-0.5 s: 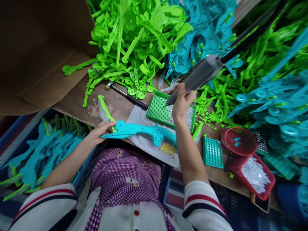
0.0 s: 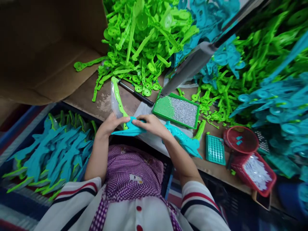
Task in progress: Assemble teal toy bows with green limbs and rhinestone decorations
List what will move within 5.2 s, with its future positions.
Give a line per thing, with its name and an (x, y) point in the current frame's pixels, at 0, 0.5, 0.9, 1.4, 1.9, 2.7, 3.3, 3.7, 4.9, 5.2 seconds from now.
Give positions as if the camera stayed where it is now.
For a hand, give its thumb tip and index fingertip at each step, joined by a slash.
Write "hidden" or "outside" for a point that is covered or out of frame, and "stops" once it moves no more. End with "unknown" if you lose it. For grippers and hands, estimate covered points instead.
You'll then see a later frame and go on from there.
gray electric screwdriver: (189, 68) (189, 68) (183, 49) (201, 66) (197, 70) (171, 93) (138, 95) (173, 94) (198, 70) (208, 69)
left hand: (131, 118)/(127, 115) (129, 120)/(126, 118) (131, 120)/(124, 116) (132, 118)/(124, 115) (131, 117)/(123, 115) (130, 118)/(125, 113) (131, 119)/(126, 112) (125, 117)/(122, 113) (119, 120)/(114, 121) (119, 120)/(114, 122)
right hand: (130, 121)/(132, 125) (170, 87)/(179, 76) (165, 65)/(169, 57) (196, 64)/(179, 70) (190, 68)/(178, 74) (166, 98)/(147, 97) (121, 103)/(126, 109) (168, 94)/(150, 94) (189, 70)/(178, 72) (205, 68)/(189, 67)

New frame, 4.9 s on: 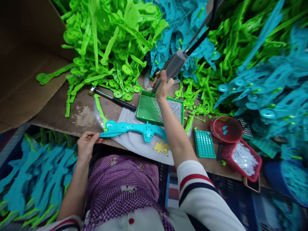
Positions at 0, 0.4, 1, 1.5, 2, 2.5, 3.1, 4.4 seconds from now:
gray electric screwdriver: (170, 69) (180, 67) (110, 114) (105, 117) (187, 95) (213, 100) (247, 110) (230, 113)
left hand: (99, 133)/(95, 134) (99, 133)/(95, 135) (99, 133)/(96, 135) (100, 133)/(95, 137) (95, 137)/(90, 132) (137, 109)/(136, 108) (165, 114)/(165, 117) (165, 117)/(166, 114)
right hand: (161, 70)/(153, 72) (176, 67)/(162, 65) (94, 127)/(90, 118) (82, 129)/(92, 126) (177, 103)/(157, 98) (204, 102)/(185, 99) (231, 110)/(205, 103) (212, 111)/(194, 108)

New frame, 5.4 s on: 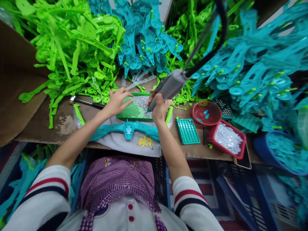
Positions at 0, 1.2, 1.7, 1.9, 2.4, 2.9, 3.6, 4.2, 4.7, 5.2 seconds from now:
gray electric screwdriver: (167, 89) (156, 91) (105, 104) (100, 111) (147, 87) (151, 92) (122, 99) (148, 88) (154, 92) (163, 89)
left hand: (131, 102)/(131, 97) (104, 136)/(101, 123) (105, 134)/(104, 127) (106, 134)/(104, 129) (107, 133)/(106, 124) (107, 132)/(105, 124) (114, 130)/(114, 126) stops
right hand: (156, 91)/(149, 97) (144, 100)/(130, 96) (86, 114)/(89, 114) (81, 121)/(90, 121) (137, 90)/(132, 94) (142, 93)/(137, 98) (106, 108)/(102, 110) (139, 92)/(135, 95) (147, 95)/(142, 98) (157, 95)/(142, 96)

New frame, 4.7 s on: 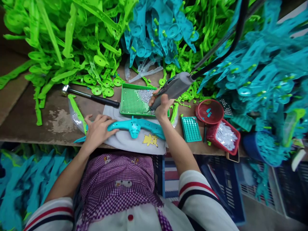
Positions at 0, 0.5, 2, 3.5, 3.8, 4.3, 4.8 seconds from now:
teal toy bow with green limbs: (134, 127) (134, 127) (121, 132) (126, 145) (130, 149) (125, 142) (122, 139)
gray electric screwdriver: (172, 89) (195, 89) (185, 97) (114, 61) stops
left hand: (118, 128)/(117, 122) (118, 127)/(117, 122) (136, 145)/(142, 133) (160, 153)/(148, 144) (162, 159)/(153, 149) (161, 146)/(152, 140) (155, 150)/(152, 137)
right hand: (162, 92)/(152, 93) (183, 95)/(156, 92) (167, 103)/(163, 99) (165, 131)/(165, 140) (168, 135)/(166, 142) (171, 139)/(161, 140) (166, 138)/(158, 139)

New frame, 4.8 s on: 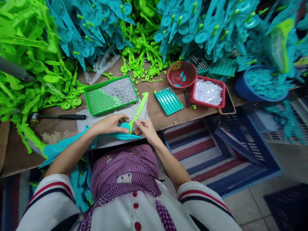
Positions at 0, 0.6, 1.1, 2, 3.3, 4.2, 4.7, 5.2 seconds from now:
teal toy bow with green limbs: (93, 137) (89, 134) (91, 139) (91, 142) (90, 130) (87, 131) (90, 130) (94, 140)
left hand: (130, 135)/(129, 124) (127, 142)/(128, 124) (127, 129)/(122, 131) (124, 141)/(124, 136) (126, 136)/(126, 116) (119, 141)/(116, 120) (122, 142)/(120, 120) (123, 133)/(120, 132)
right hand: (134, 119)/(134, 124) (130, 120)/(130, 117) (130, 119)/(131, 119) (129, 120)/(132, 125) (133, 115)/(131, 115) (125, 121)/(126, 116) (124, 121)/(125, 115) (126, 124)/(126, 121)

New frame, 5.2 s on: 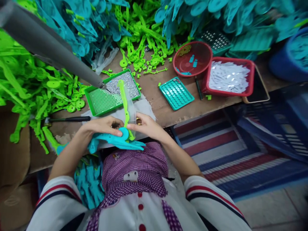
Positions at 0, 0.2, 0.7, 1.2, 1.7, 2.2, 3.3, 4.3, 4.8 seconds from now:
teal toy bow with green limbs: (94, 144) (91, 146) (94, 145) (93, 135) (94, 135) (93, 136) (91, 135) (92, 134) (94, 138)
left hand: (123, 135)/(122, 133) (119, 143)/(119, 139) (124, 140)/(126, 135) (123, 138)/(127, 123) (124, 138)/(129, 128) (125, 140)/(128, 120) (120, 134)/(127, 116) (128, 136)/(130, 118) (126, 127)/(128, 119)
right hand: (125, 125)/(127, 121) (126, 136)/(127, 129) (126, 128)/(131, 126) (133, 119)/(134, 117) (133, 120)/(141, 127) (131, 124)/(134, 121) (131, 136)/(128, 131) (138, 121)/(141, 117) (132, 123)/(141, 119)

